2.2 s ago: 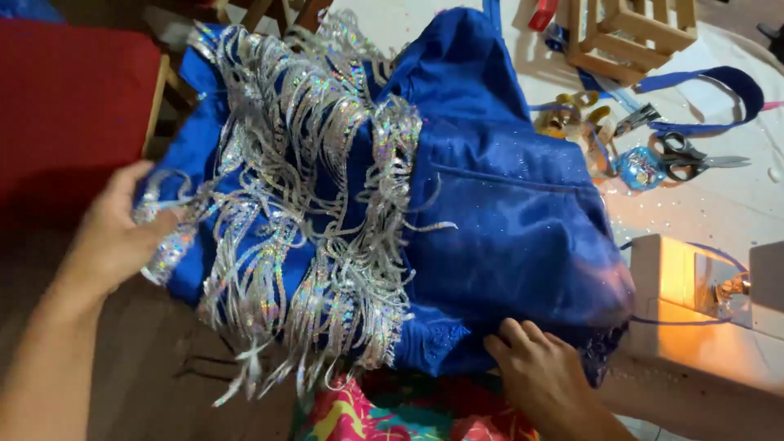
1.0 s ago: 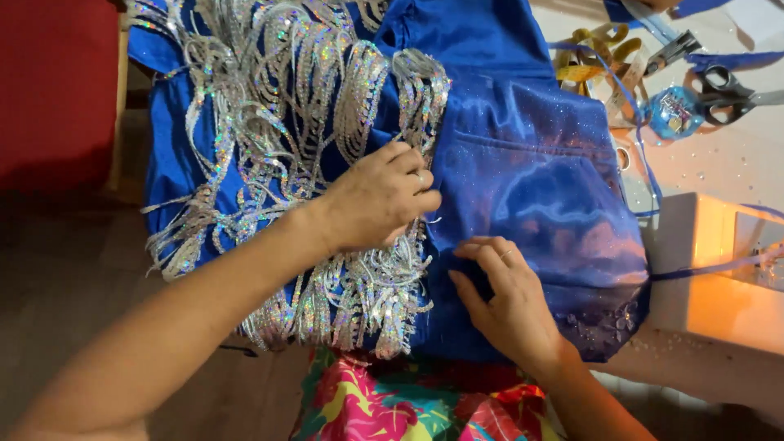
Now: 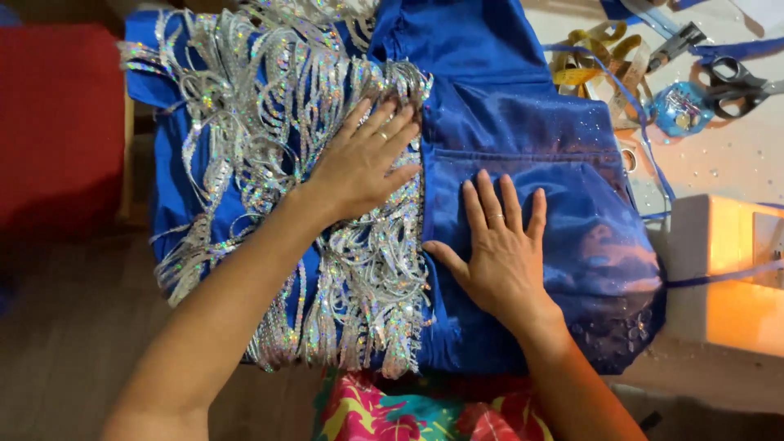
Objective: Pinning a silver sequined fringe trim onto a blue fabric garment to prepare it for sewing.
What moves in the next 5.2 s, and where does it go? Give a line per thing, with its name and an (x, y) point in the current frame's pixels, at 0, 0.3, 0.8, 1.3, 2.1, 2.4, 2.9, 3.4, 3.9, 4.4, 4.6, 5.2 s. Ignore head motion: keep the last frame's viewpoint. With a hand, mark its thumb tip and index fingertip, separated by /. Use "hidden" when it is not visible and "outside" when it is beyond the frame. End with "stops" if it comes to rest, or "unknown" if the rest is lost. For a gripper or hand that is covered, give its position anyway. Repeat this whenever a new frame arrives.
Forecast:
blue satin garment with silver sequin fringe: (410, 196) (410, 196) (410, 195) (410, 196) (405, 196) (403, 197) (403, 200) (402, 201) (396, 203) stops
left hand: (420, 167)/(420, 124) (432, 181)/(441, 157) (413, 323)/(422, 279) (368, 292)/(381, 285) (406, 301)/(401, 272) (368, 237)/(363, 243) (410, 202)/(415, 195) (433, 203)/(429, 177) (424, 214)/(419, 224) (437, 203)/(438, 226) (434, 202)/(435, 228) (434, 236)/(440, 245)
right hand: (427, 247)/(467, 184) (463, 233)/(457, 217) (463, 276)/(452, 270) (451, 284)/(446, 273) (438, 284)/(449, 287) (448, 279)/(445, 287) (414, 267)/(430, 255) (423, 262)/(432, 256) (429, 257)/(432, 261) (440, 254)/(433, 264) (435, 258)/(433, 265) (430, 255)/(442, 268)

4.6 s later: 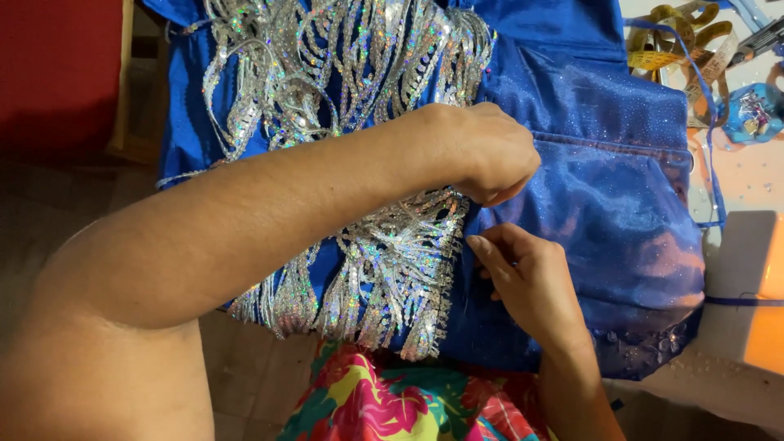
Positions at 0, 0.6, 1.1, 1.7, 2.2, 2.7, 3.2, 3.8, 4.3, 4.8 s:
left hand: (484, 181)/(483, 211) (478, 218)/(484, 228) (472, 216)/(478, 225) (479, 217)/(479, 224) (472, 215)/(477, 224) (479, 210)/(485, 214) (481, 218)/(489, 232) (487, 219)/(482, 230) (454, 263)/(456, 249) (448, 260)/(452, 253)
right hand: (479, 243)/(473, 249) (472, 238)/(481, 253) (482, 307)/(486, 341) (460, 340)/(481, 359) (485, 329)/(483, 327) (470, 271)/(464, 278) (470, 270)/(473, 279) (468, 267)/(470, 286) (464, 271)/(476, 282) (456, 270)/(462, 271)

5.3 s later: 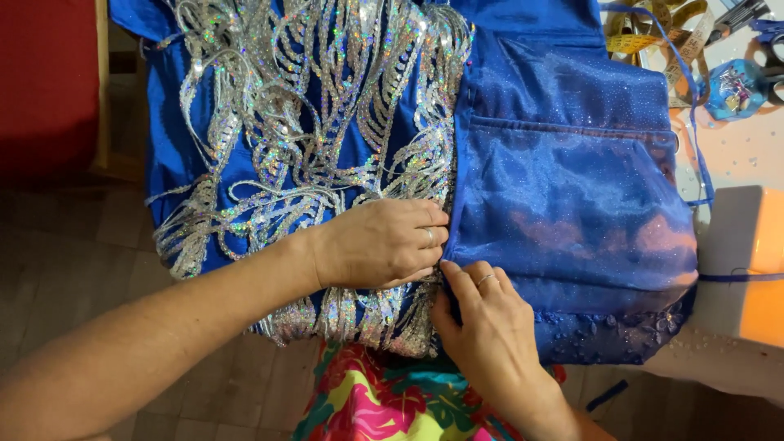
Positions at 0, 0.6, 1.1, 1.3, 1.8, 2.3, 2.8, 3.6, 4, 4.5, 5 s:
round light-blue pin container: (735, 89) (735, 89) (735, 89) (735, 89) (735, 89) (735, 89) (735, 89) (735, 89) (735, 89) (722, 85) (721, 49)
left hand: (440, 270)/(434, 255) (454, 257)/(452, 248) (452, 239)/(457, 201) (451, 229)/(452, 199) (469, 120)/(487, 113) (459, 130)/(472, 88) (479, 209)/(475, 183) (472, 242)/(467, 171) (469, 242)/(466, 168) (462, 246)/(457, 169) (468, 245)/(464, 189)
right hand: (442, 292)/(446, 262) (450, 292)/(445, 270) (457, 303)/(442, 258) (448, 289)/(444, 264) (453, 284)/(439, 267) (460, 293)/(439, 270) (458, 290)/(439, 268) (478, 121)/(465, 106) (451, 128)/(458, 83) (703, 101)/(741, 61) (698, 99)/(708, 81)

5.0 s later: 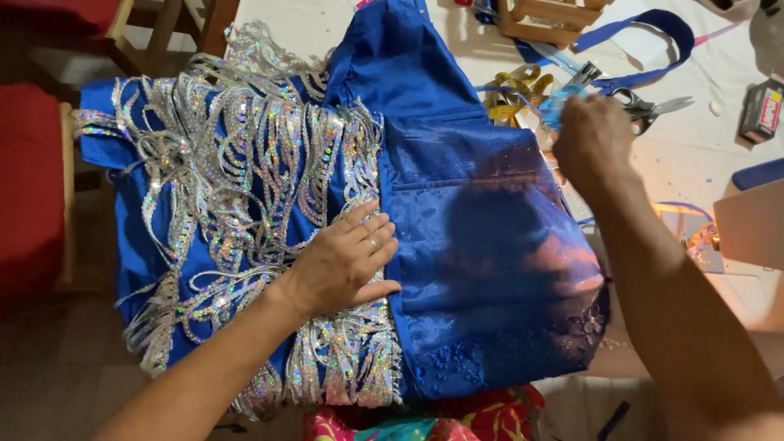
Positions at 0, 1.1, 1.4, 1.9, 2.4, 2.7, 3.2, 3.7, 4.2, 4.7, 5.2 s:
round light-blue pin container: (562, 108) (501, 131) (502, 132) (529, 125) stops
small sewing pin: hidden hidden hidden hidden (503, 110) (391, 208) (392, 229) (397, 221) (394, 237) (393, 235) (387, 228)
left hand: (406, 287)/(394, 242) (403, 287)/(396, 245) (404, 287)/(395, 245) (403, 286)/(396, 244) (398, 291)/(394, 246) (401, 289)/(390, 247) (396, 284)/(383, 226) (395, 284)/(392, 204) (401, 282)/(381, 201) stops
right hand: (570, 141)/(572, 127) (503, 139)/(506, 136) (500, 140)/(512, 138) (512, 133)/(514, 119) (525, 119)/(509, 116) (397, 220)/(390, 203) (402, 236)/(392, 225) (403, 225)/(394, 218) (403, 238)/(392, 228) (401, 237)/(391, 227) (394, 229)/(389, 225)

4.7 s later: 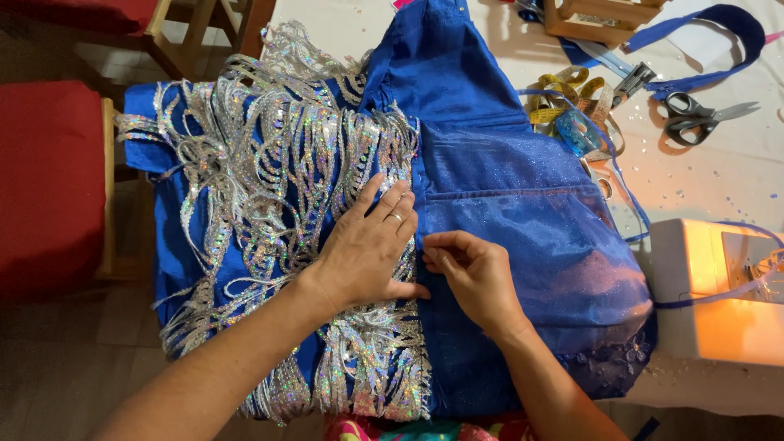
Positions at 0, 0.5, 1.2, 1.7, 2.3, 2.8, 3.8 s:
blue satin garment with silver sequin fringe: (404, 233) (404, 233) (405, 230) (406, 225) (413, 236) (420, 236) (419, 233)
left hand: (428, 299)/(412, 214) (424, 302)/(408, 217) (289, 212)/(268, 203) (166, 195)/(158, 184) (348, 220)/(309, 194) (435, 194)/(366, 171) (432, 200)/(400, 197)
right hand: (431, 251)/(421, 240) (424, 243)/(419, 239) (427, 249)/(429, 251) (425, 249)/(425, 242) (430, 248)/(428, 247) (435, 245)/(436, 246) (435, 249)/(436, 248)

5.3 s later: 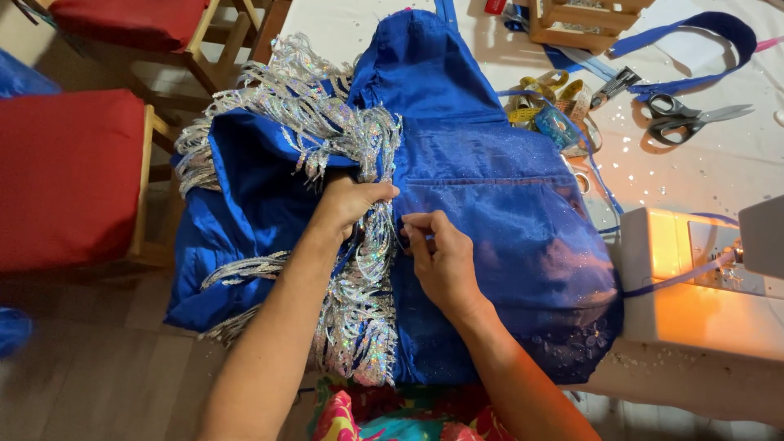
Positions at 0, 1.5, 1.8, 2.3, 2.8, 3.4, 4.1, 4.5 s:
left hand: (404, 193)/(367, 175) (404, 199)/(379, 176) (403, 204)/(376, 179) (406, 200)/(375, 173) (402, 202)/(374, 176) (403, 211)/(369, 186) (353, 216)/(333, 207) (388, 239)/(351, 212)
right hand: (412, 229)/(409, 224) (407, 228)/(410, 231) (408, 224)/(409, 229) (405, 229)/(406, 229) (405, 225)/(408, 227) (404, 230)/(412, 223) (348, 304)/(341, 293) (391, 332)/(378, 323)

